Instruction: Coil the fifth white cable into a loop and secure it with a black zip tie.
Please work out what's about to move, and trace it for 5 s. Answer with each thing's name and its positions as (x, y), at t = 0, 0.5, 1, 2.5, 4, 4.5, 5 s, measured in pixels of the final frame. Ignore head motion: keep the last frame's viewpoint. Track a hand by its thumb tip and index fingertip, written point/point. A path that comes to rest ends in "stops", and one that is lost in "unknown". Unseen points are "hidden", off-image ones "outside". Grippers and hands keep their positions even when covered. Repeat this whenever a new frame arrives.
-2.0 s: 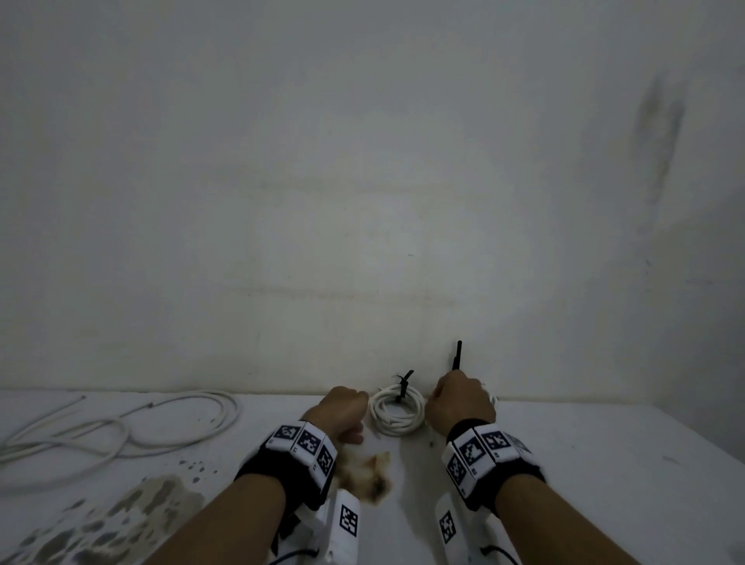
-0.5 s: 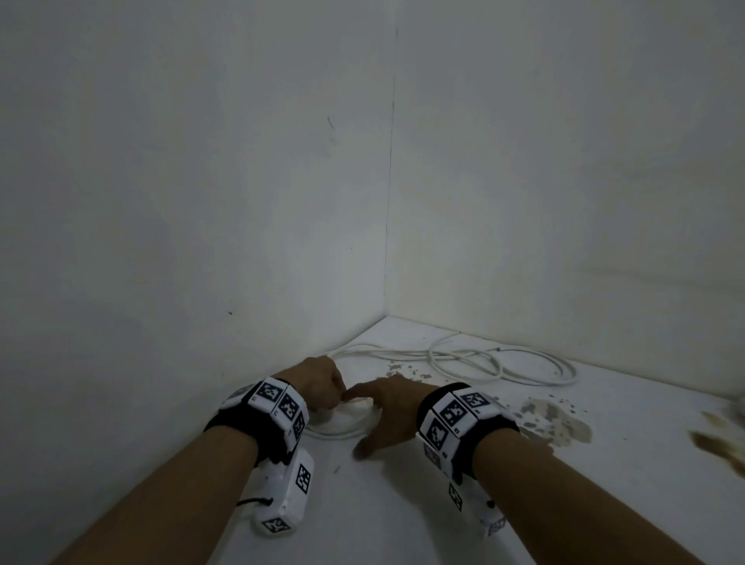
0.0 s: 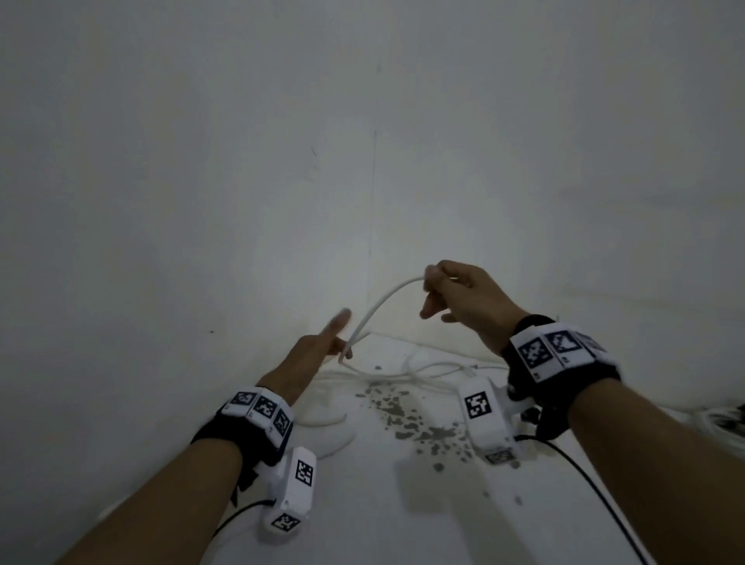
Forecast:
white cable: (378, 303) (556, 315) (581, 279) (563, 304) (650, 379) (732, 415) (691, 417)
left hand: (352, 312)/(351, 358) (500, 325)/(482, 350) (479, 335)/(467, 350) (513, 284)/(534, 285) (624, 316)/(617, 358) (700, 379)/(690, 407) (623, 357)/(621, 385)
right hand: (428, 266)/(429, 290) (646, 346)/(648, 293) (713, 252)/(696, 264) (610, 416)/(602, 418) (649, 380)/(656, 371) (717, 395)/(738, 394) outside

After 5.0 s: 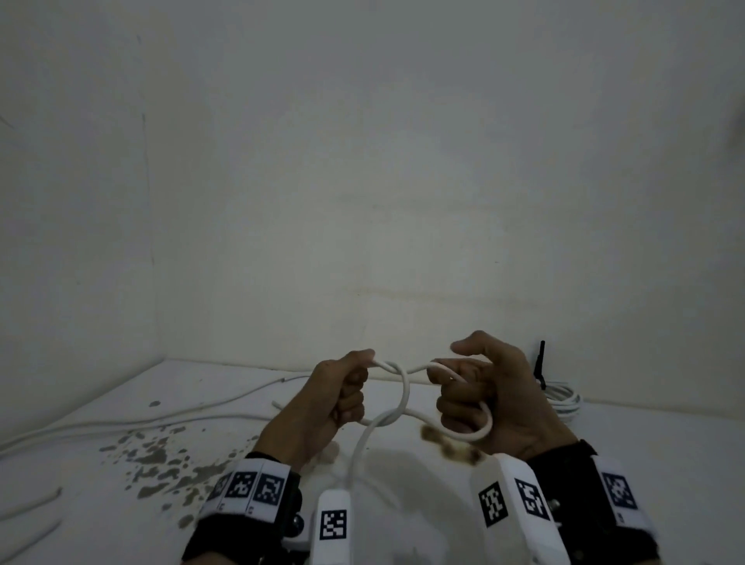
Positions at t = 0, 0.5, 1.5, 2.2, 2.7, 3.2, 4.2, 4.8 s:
white cable: (407, 402) (365, 390) (309, 348) (352, 349) (380, 378) (397, 382) (402, 383) (369, 379)
left hand: (371, 351)/(356, 381) (330, 346)/(310, 376) (257, 335)/(264, 340) (305, 328)/(331, 325) (390, 347)/(419, 364) (378, 336)/(386, 370) (364, 351)/(380, 374) (330, 325)/(331, 357)
right hand: (443, 350)/(440, 375) (417, 368)/(451, 392) (437, 408)/(394, 399) (405, 325)/(391, 344) (389, 343)/(378, 347) (416, 333)/(409, 363) (404, 369)/(398, 385) (417, 370)/(413, 373)

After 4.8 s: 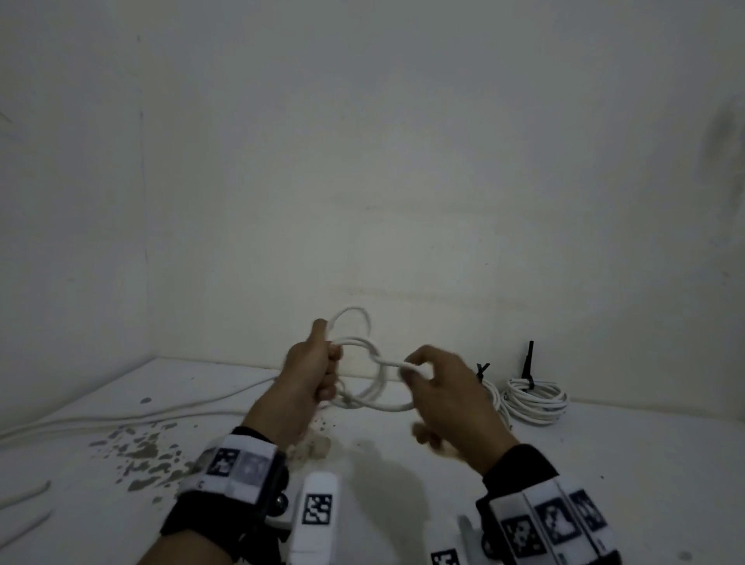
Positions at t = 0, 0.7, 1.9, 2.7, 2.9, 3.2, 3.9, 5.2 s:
white cable: (361, 373) (311, 354) (308, 348) (376, 403) (382, 399) (390, 398) (386, 375) (396, 379)
left hand: (323, 321)/(324, 351) (278, 333)/(284, 336) (264, 328)/(275, 328) (384, 347)/(409, 372) (386, 353)/(402, 381) (385, 350)/(385, 373) (366, 321)/(353, 353) (368, 345)/(370, 372)
right hand: (408, 364)/(404, 367) (404, 401)/(391, 393) (394, 385)/(398, 388) (380, 362)/(374, 364) (397, 357)/(394, 359) (411, 343)/(410, 365) (431, 354)/(437, 335) (402, 372)/(408, 367)

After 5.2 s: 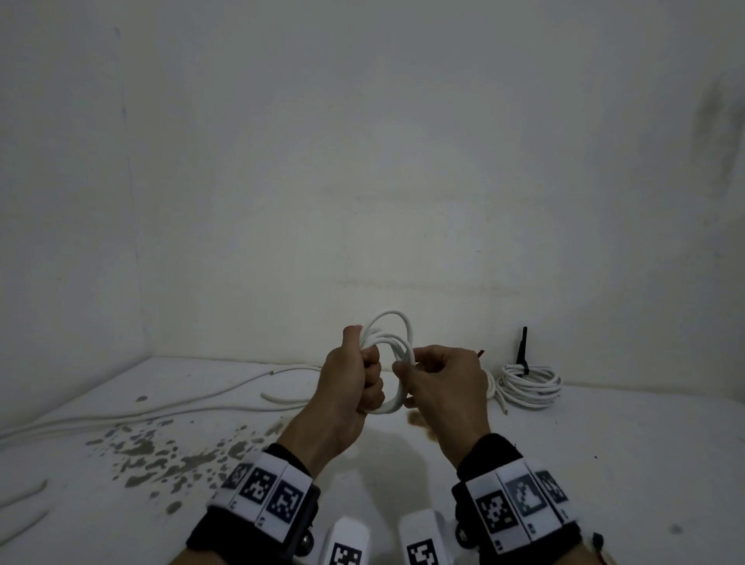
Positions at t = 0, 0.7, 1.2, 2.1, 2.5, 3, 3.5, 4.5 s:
white cable: (388, 367) (359, 352) (373, 363) (377, 374) (379, 370) (400, 373) (394, 373) (410, 419)
left hand: (359, 334)/(361, 361) (327, 318)/(332, 345) (351, 310)/(350, 348) (364, 328)/(354, 355) (362, 320)/(352, 352) (382, 322)/(376, 357) (378, 332)/(375, 358) (402, 374)/(387, 400)
right hand: (394, 360)/(400, 355) (380, 351)/(397, 388) (386, 351)/(390, 326) (389, 346)/(389, 340) (391, 332)/(392, 350) (408, 313)/(427, 357) (410, 310)/(420, 359) (454, 348)/(446, 389)

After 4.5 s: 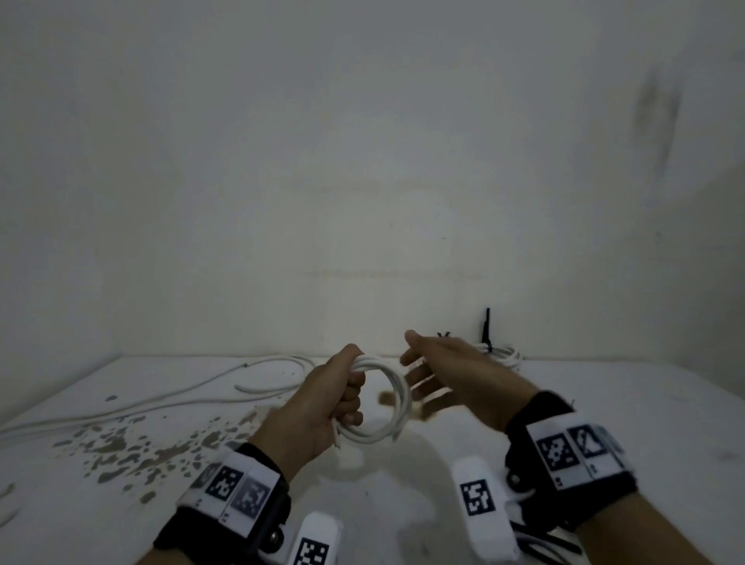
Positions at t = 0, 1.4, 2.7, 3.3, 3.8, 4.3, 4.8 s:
white cable: (375, 398) (511, 423) (351, 378) (333, 385) (323, 377) (326, 365) (306, 373)
black zip tie: hidden (556, 374) (371, 334) (360, 328) (351, 339) (357, 330) (314, 344)
left hand: (367, 357)/(352, 382) (496, 370)/(495, 400) (359, 324)/(369, 327) (353, 327)/(364, 330) (346, 335)/(355, 345) (340, 314)/(357, 325) (303, 312)/(311, 350)
right hand: (413, 330)/(408, 369) (560, 377)/(552, 376) (378, 321)/(377, 312) (369, 329)/(363, 299) (356, 337)/(349, 321) (368, 307)/(372, 317) (326, 360)/(325, 364)

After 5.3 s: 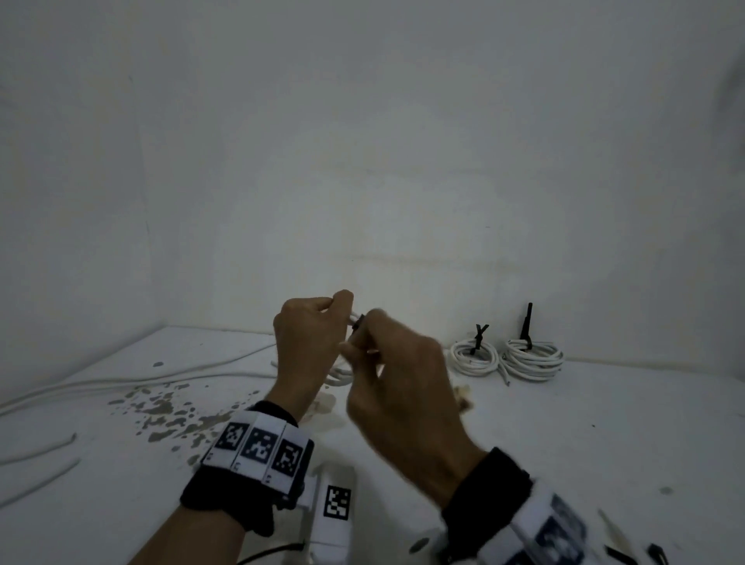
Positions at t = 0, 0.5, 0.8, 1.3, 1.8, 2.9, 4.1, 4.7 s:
white cable: (346, 355) (376, 355) (380, 340) (403, 329) (395, 353) (401, 356) (399, 334) (444, 380)
black zip tie: (357, 323) (395, 308) (379, 307) (408, 310) (399, 337) (413, 326) (404, 299) (447, 348)
left hand: (344, 293)/(345, 335) (365, 293)/(381, 330) (360, 292)/(373, 314) (368, 294)/(394, 314) (368, 307)/(388, 336) (379, 305)/(399, 326) (362, 306)/(386, 320) (420, 383)/(436, 382)
right hand: (351, 344)/(354, 353) (413, 273)/(421, 293) (392, 292)/(411, 273) (424, 335)/(425, 322) (403, 340)/(415, 316) (405, 332)/(401, 331) (406, 353)/(431, 332) (469, 391)/(472, 400)

